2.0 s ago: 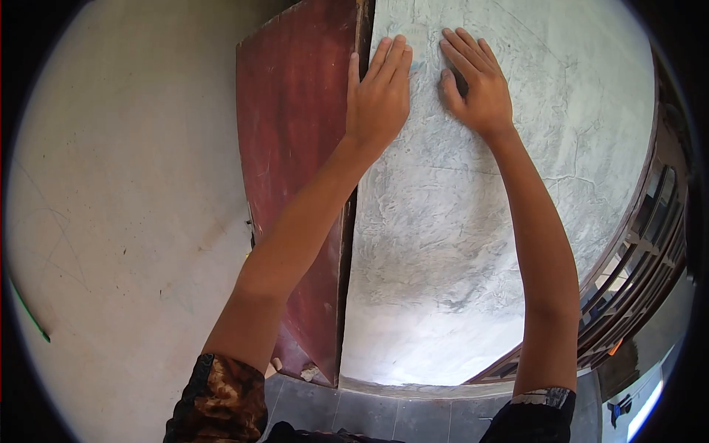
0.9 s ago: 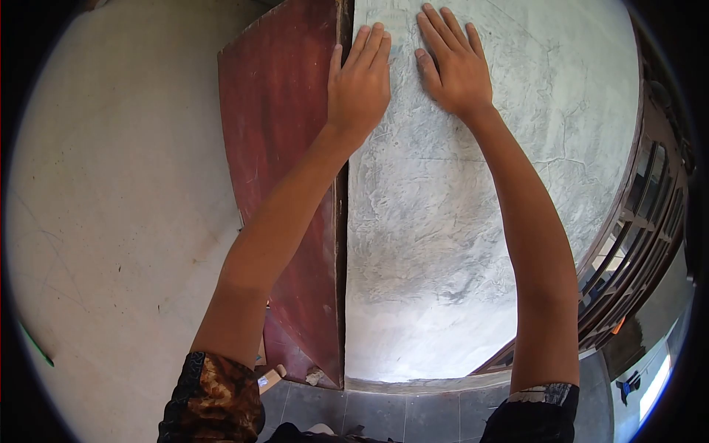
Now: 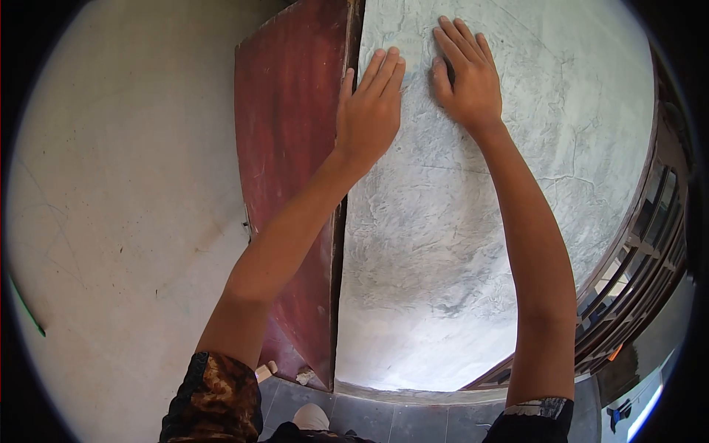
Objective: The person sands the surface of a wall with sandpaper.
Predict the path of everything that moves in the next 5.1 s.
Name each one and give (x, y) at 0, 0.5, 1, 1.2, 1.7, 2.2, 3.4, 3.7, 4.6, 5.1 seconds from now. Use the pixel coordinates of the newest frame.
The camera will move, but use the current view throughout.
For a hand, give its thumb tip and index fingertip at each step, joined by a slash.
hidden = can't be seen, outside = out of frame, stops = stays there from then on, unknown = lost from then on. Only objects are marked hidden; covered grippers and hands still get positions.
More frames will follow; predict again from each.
pale gray sandpaper disc: (397, 64) (401, 43) (399, 10) (400, 64) (418, 28) (421, 17) (412, 19) (408, 2) (410, 3) (406, 59)
left hand: (400, 76)/(402, 52) (403, 62)/(404, 40) (405, 31)/(404, 8) (403, 83)/(403, 60) (391, 38)/(405, 6) (385, 18)/outside (380, 22)/outside stops
right hand: (441, 59)/(436, 26) (443, 59)/(438, 27) (444, 59)/(437, 29) (436, 61)/(435, 26) (414, 56)/(417, 14) (411, 46)/(410, 21) (396, 42)/(403, 18) (398, 24)/(403, 1) (398, 25)/(408, 4) (393, 70)/(399, 47)

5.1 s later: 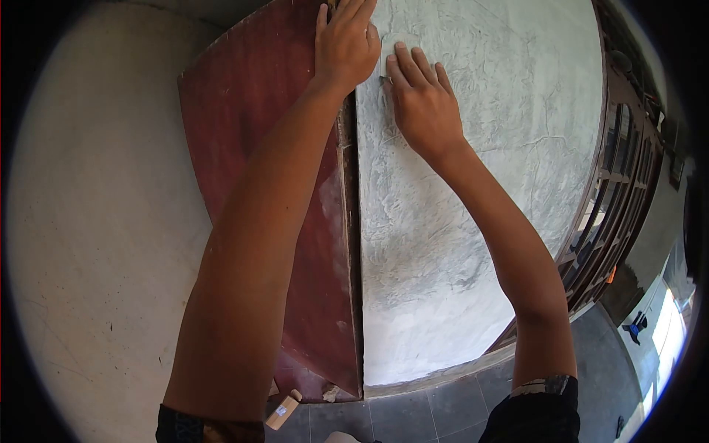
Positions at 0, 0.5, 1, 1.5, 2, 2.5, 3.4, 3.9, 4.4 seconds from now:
pale gray sandpaper disc: (401, 56) (402, 34) (399, 7) (401, 23) (403, 58) (399, 12) (404, 14) (405, 66) (402, 40)
right hand: (390, 69)/(392, 46) (392, 62)/(395, 38) (393, 31)/(391, 10) (392, 45)/(393, 25) (390, 70)/(391, 46) (391, 38)/(393, 14) (394, 41)/(394, 20) (395, 82)/(395, 55) (393, 65)/(392, 41)

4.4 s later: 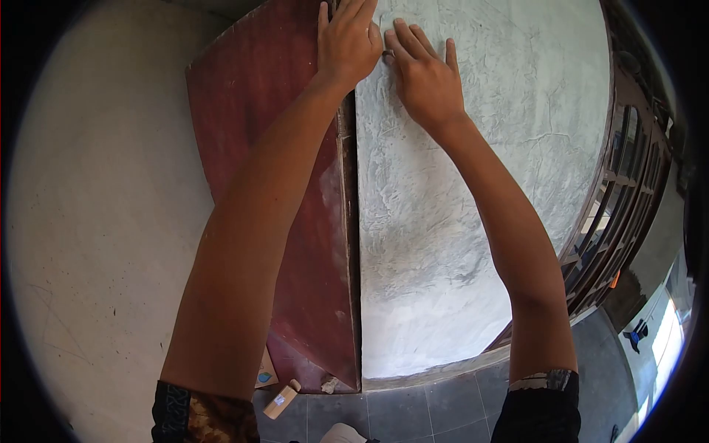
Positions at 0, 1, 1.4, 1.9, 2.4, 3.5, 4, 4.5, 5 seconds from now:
pale gray sandpaper disc: (401, 33) (396, 19) (397, 16) (403, 66) (404, 8) (405, 68) (399, 10) (394, 8) (401, 63)
right hand: (392, 58)/(391, 34) (383, 41)/(387, 19) (388, 37)/(393, 17) (391, 81)/(393, 55) (396, 39)/(399, 16) (400, 81)/(393, 54) (391, 42)/(389, 14) (386, 37)/(384, 8) (389, 80)/(389, 49)

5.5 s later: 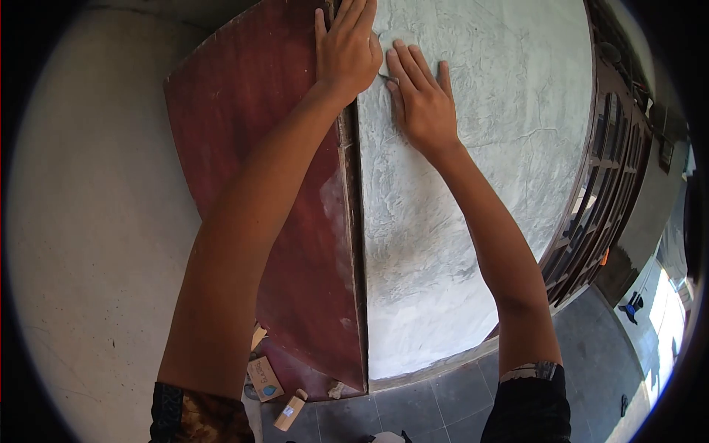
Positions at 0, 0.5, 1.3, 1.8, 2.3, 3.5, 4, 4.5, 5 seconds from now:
pale gray sandpaper disc: (400, 54) (395, 11) (395, 7) (403, 35) (403, 82) (398, 47) (395, 6) (401, 41) (405, 75)
right hand: (390, 79)/(391, 50) (391, 39)/(392, 10) (389, 30)/(390, 5) (393, 64)/(394, 38) (396, 99)/(395, 72) (394, 76)/(392, 49) (392, 36)/(392, 7) (390, 67)/(389, 37) (398, 90)/(395, 59)

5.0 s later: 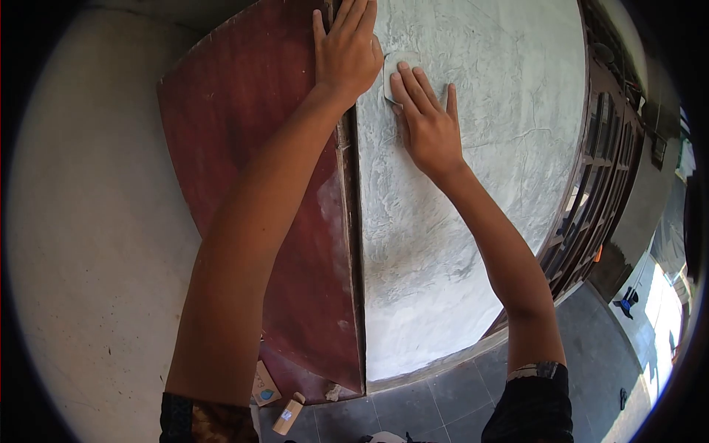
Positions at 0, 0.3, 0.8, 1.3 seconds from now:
pale gray sandpaper disc: (403, 76) (399, 65) (398, 62) (390, 15)
right hand: (397, 91)/(394, 61) (389, 84)/(390, 53) (394, 89)/(388, 59) (391, 41)/(386, 14)

